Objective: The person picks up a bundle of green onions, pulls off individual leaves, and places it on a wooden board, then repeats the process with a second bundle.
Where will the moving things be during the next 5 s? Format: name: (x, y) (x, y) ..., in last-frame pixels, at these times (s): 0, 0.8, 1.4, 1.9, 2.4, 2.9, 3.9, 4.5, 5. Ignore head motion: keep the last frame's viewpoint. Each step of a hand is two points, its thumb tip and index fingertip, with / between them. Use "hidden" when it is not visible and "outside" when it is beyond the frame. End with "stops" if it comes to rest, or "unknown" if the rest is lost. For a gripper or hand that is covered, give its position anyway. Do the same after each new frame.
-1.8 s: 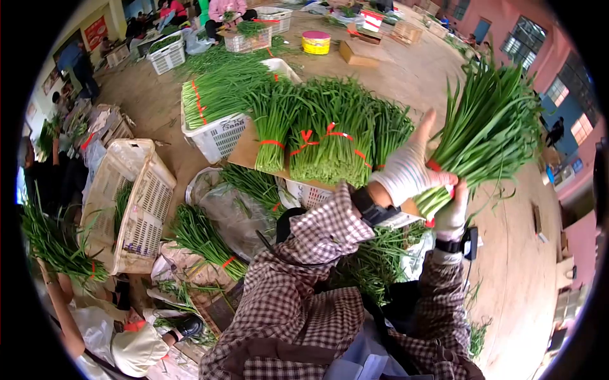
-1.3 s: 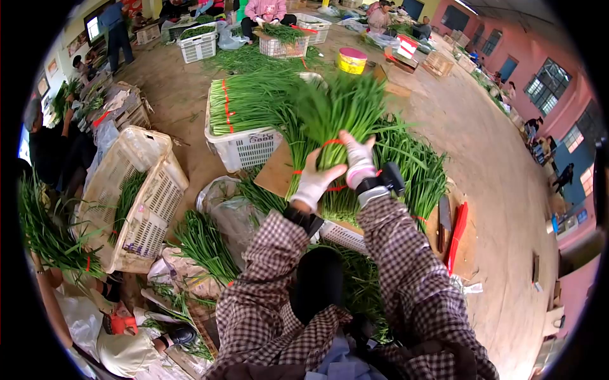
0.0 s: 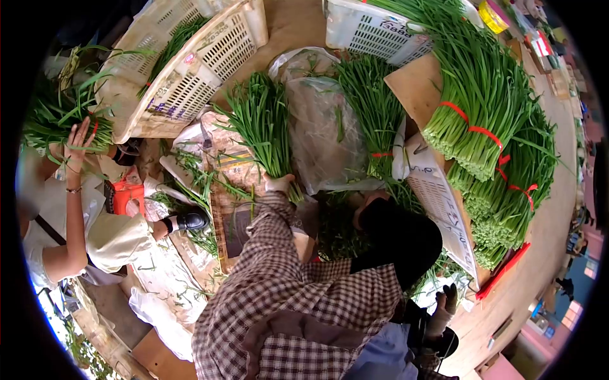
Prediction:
green onion bundle with red tie: (264, 128) (571, 296) (519, 315) (522, 320) (521, 323) (514, 316) (526, 320) (523, 333) (525, 296)
left hand: (290, 175)/(266, 170) (463, 337)/(487, 309) (466, 326)/(478, 314) (465, 332)/(476, 318) (467, 331)/(479, 317) (457, 325)/(471, 311) (468, 323)/(482, 303) (471, 329)/(487, 300) (471, 312)/(481, 290)
right hand: (442, 292)/(453, 281) (486, 348)/(520, 314) (464, 359)/(472, 351) (496, 363)/(501, 358) (482, 345)/(491, 342) outside (516, 357)/(522, 354) (517, 369)/(529, 356) outside

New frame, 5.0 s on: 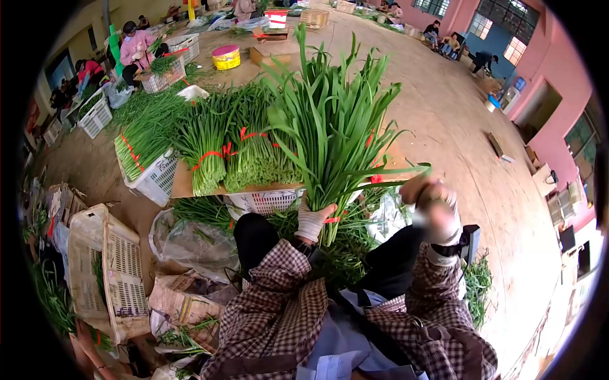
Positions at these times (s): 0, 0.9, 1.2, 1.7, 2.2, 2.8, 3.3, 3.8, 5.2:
green onion bundle with red tie: (328, 142) (343, 151) (340, 149) (344, 152) (362, 162) (364, 152) (386, 115) (367, 142) (343, 167)
left hand: (332, 203)/(323, 188) (332, 212)/(326, 199) (333, 211)/(327, 198) (334, 214)/(325, 200) (329, 215)/(323, 199) (335, 216)/(323, 193) (362, 179)/(343, 160) (343, 212)/(332, 186) (330, 221)/(334, 211)
right hand: (435, 211)/(417, 206) (422, 140)/(415, 142) (397, 150)/(406, 141) (436, 180)/(421, 177) (422, 80)/(415, 59) (479, 165)/(465, 161) (359, 205)/(379, 173) (361, 198)/(358, 187) (434, 101)/(434, 94)

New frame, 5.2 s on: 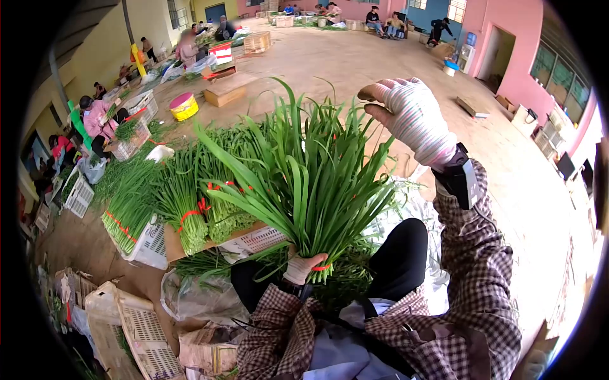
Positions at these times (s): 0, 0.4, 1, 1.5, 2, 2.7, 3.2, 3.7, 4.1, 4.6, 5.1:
green onion bundle with red tie: (312, 190) (318, 190) (323, 194) (315, 187) (322, 191) (324, 190) (324, 198) (306, 189) (320, 181) (331, 203) (359, 201)
left hand: (315, 246)/(318, 234) (324, 254)/(314, 233) (325, 255)/(313, 237) (324, 250)/(308, 230) (326, 252)/(310, 231) (327, 253)/(308, 231) (325, 252)/(315, 234) (316, 240)/(305, 225) (318, 216)/(319, 207) (303, 243)/(308, 245) (356, 203)/(357, 197)
right hand: (371, 104)/(369, 96) (385, 116)/(389, 102) (406, 73)/(399, 82) (350, 259)/(338, 248) (308, 205)/(309, 186) (301, 203)/(305, 193) (337, 129)/(329, 134) (394, 243)/(390, 240) (352, 243)/(337, 221) (357, 218)/(340, 224) (384, 225)/(361, 222)

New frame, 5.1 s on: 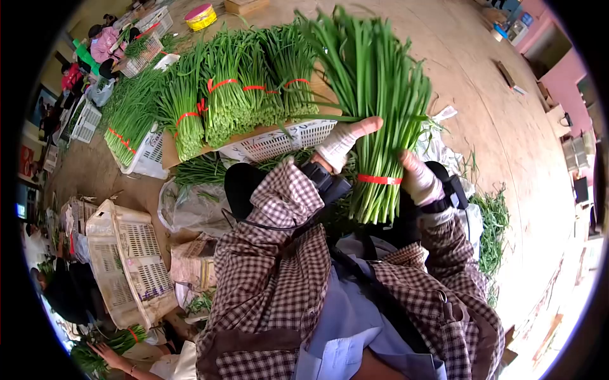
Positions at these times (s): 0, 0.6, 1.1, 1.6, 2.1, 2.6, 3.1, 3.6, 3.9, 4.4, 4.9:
green onion bundle with red tie: (379, 114) (349, 20) (352, 20) (340, 20) (279, 66) (279, 60) stops
green onion bundle with red tie: (200, 171) (200, 171) (200, 171) (200, 171) (200, 171) (200, 171) (209, 175) (205, 179) (179, 208) (111, 213) (144, 143)
left hand: (374, 116)/(377, 111) (342, 53)/(340, 44) (365, 33)/(343, 21) (326, 76)/(313, 48) (289, 128)/(273, 120) (215, 200)/(216, 198) (241, 176)/(235, 173) (217, 181)/(223, 181) (189, 217)/(197, 206) (119, 222)/(117, 198) (179, 168)/(172, 142)
right hand: (403, 152)/(376, 142) (364, 69)/(352, 57) (364, 58)/(355, 60) (367, 21)/(340, 29) (267, 62)/(292, 59) (307, 59)/(316, 55) (394, 127)/(401, 119) (341, 161)/(338, 153) (301, 163)/(291, 153) (179, 189)/(162, 161) (274, 159)/(274, 86)

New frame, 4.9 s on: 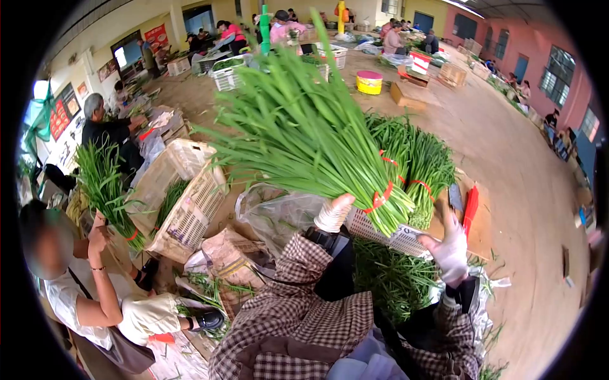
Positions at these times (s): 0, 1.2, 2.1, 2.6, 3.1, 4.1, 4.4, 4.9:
green onion bundle with red tie: (324, 152) (462, 164) (467, 168) (458, 171) (448, 163) (447, 160) (448, 160) (452, 164)
left hand: (350, 194)/(352, 173) (440, 242)/(439, 217) (431, 223)/(439, 219) (416, 215)/(433, 220) (409, 210)/(425, 213) (405, 208)/(424, 213) (412, 211)/(426, 210) (412, 215)/(429, 220)
right hand: (416, 237)/(444, 196) (477, 239)/(486, 225) (490, 217)/(501, 212) (483, 203)/(472, 216) (454, 269)/(463, 251) (469, 244)/(467, 235) (456, 204)/(457, 191) (471, 186)/(482, 175)

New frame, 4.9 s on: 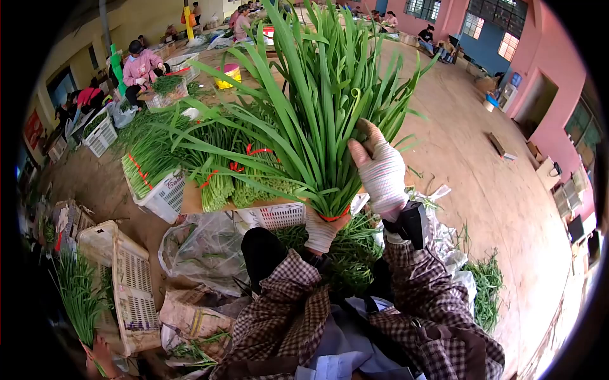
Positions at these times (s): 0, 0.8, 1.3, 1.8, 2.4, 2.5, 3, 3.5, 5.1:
green onion bundle with red tie: (325, 123) (329, 130) (329, 134) (326, 129) (328, 131) (327, 131) (328, 135) (333, 141) (338, 123)
left hand: (310, 194)/(330, 187) (312, 196)/(331, 190) (315, 196)/(331, 190) (308, 195)/(327, 189) (306, 197)/(325, 191) (308, 196)/(325, 190) (347, 224)/(338, 201) (351, 229)/(346, 208) (352, 220)/(333, 185)
right hand: (353, 141)/(362, 123) (359, 127)/(357, 116) (356, 151)/(354, 150) (374, 148)/(368, 154) (370, 160)/(367, 162) (374, 181)/(368, 178) (408, 131)/(404, 115) (399, 143)/(403, 127) (387, 7)/(382, 12)

